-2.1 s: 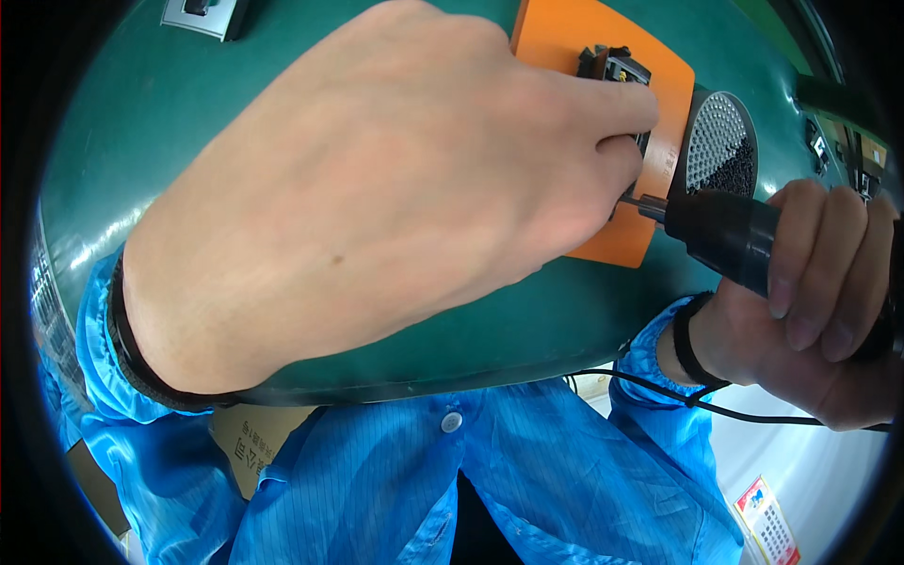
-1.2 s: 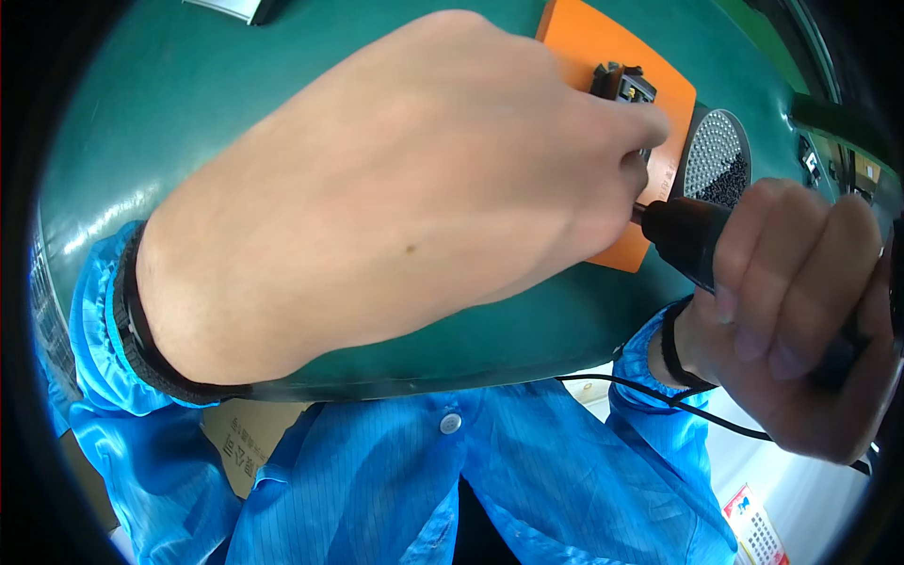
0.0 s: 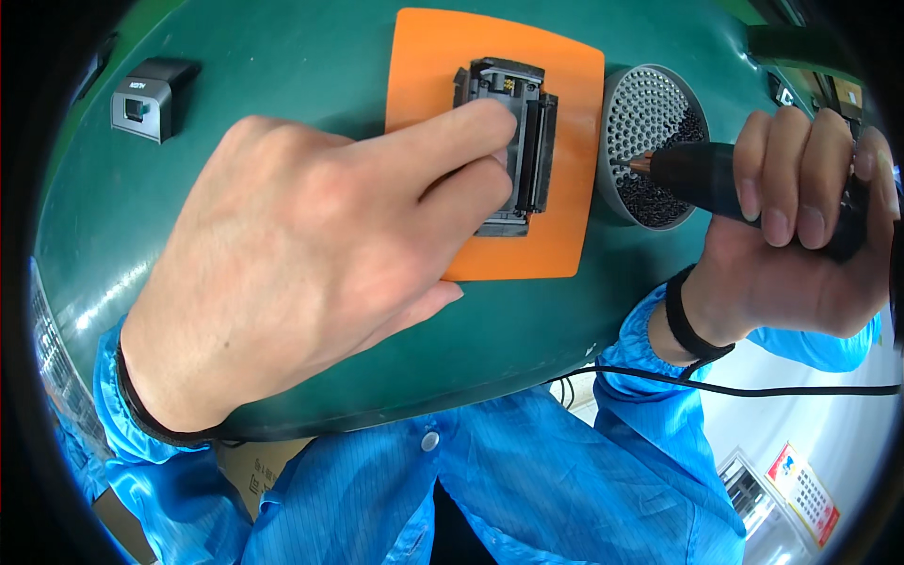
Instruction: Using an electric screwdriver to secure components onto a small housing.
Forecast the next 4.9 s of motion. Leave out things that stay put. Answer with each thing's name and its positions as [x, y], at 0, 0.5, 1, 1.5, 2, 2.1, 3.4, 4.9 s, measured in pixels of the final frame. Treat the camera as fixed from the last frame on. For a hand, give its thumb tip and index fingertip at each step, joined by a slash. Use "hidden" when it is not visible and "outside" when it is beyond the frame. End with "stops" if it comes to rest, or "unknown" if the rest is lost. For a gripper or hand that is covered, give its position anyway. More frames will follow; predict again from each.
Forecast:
black electric screwdriver: [797, 206] [809, 214] [715, 200] [703, 193] [679, 220] [659, 221] [856, 272] [809, 211]
small black and silver housing: [506, 144] [522, 142] [535, 152] [528, 155] [526, 157] [520, 161] hidden hidden
left hand: [435, 295]/[449, 169] [427, 276]/[474, 164] [445, 258]/[492, 152] [451, 266]/[478, 157] [461, 278]/[468, 166] [462, 284]/[461, 170] unknown

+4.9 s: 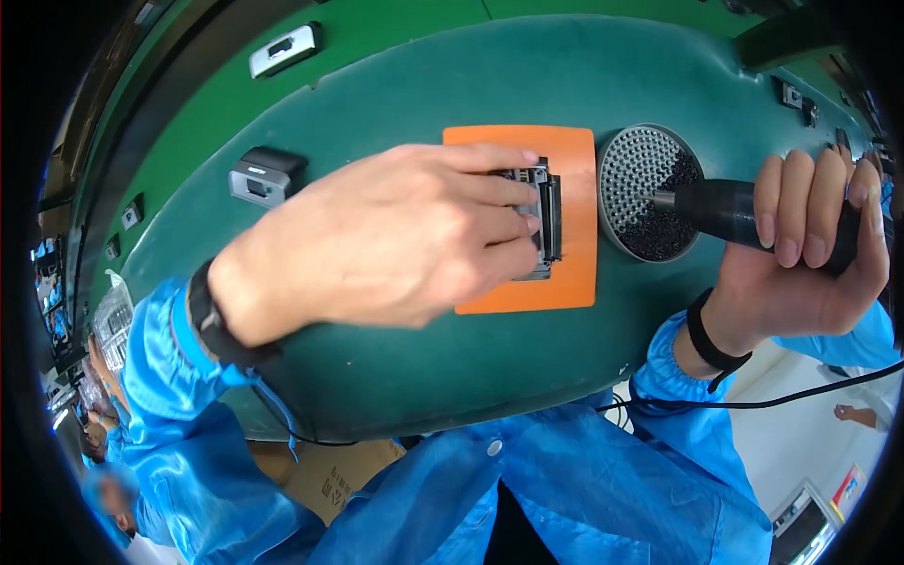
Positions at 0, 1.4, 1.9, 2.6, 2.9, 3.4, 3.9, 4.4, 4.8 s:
black electric screwdriver: [777, 220] [718, 164] [773, 140] [632, 114] [611, 118] [725, 140] [726, 149] [714, 131] [758, 130]
small black and silver housing: [525, 216] [524, 212] [526, 209] [539, 201] [540, 202] [537, 205] [536, 215] [539, 213] [534, 206]
left hand: [479, 278]/[496, 247] [481, 320]/[502, 238] [470, 298]/[489, 251] [488, 291]/[499, 260] [489, 291]/[499, 263] [484, 302]/[503, 257] [482, 329]/[511, 252] [482, 325]/[511, 251] [476, 291]/[497, 256]
right hand: [875, 225]/[858, 201] [807, 127]/[764, 114] unknown

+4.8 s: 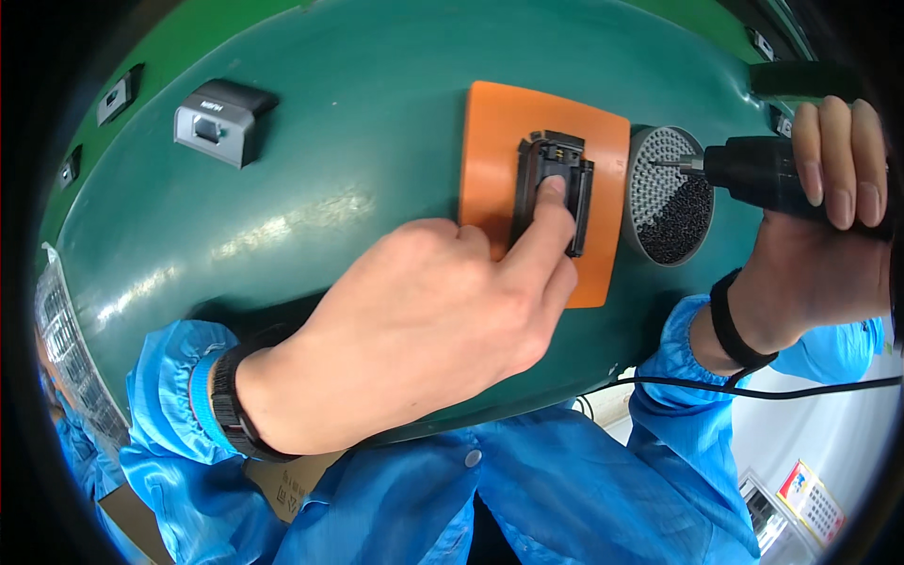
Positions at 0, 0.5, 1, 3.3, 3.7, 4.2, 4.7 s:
black electric screwdriver: [805, 178] [705, 126] [712, 144] [784, 211] [805, 226] [766, 248] [759, 244]
small black and silver housing: [555, 194] [561, 187] hidden [562, 205] [574, 206] [613, 182] [617, 185]

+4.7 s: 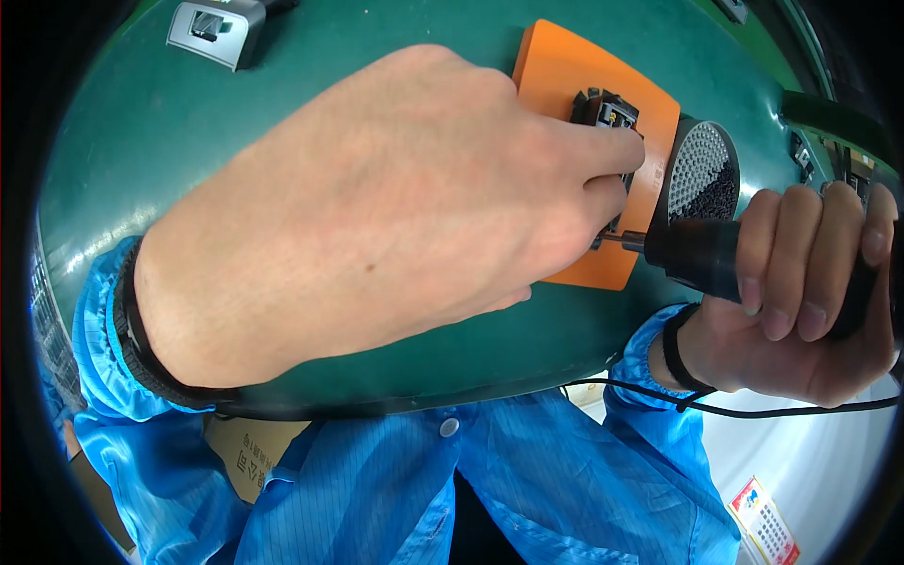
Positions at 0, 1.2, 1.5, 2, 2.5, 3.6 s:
black electric screwdriver: [770, 264] [673, 382] [710, 370] [811, 259] [813, 258] [724, 295]
small black and silver housing: [610, 162] [569, 147] [581, 146] [548, 173] [546, 175] [572, 186]
left hand: [521, 301]/[592, 192] [457, 275]/[506, 214] [464, 275]/[522, 209] [446, 304]/[495, 189] [428, 305]/[493, 197] [478, 285]/[567, 171]
right hand: [885, 294]/[877, 260] [794, 520]/[783, 451] [788, 487]/[819, 414] [888, 283]/[876, 251] [874, 252]/[861, 225] unknown

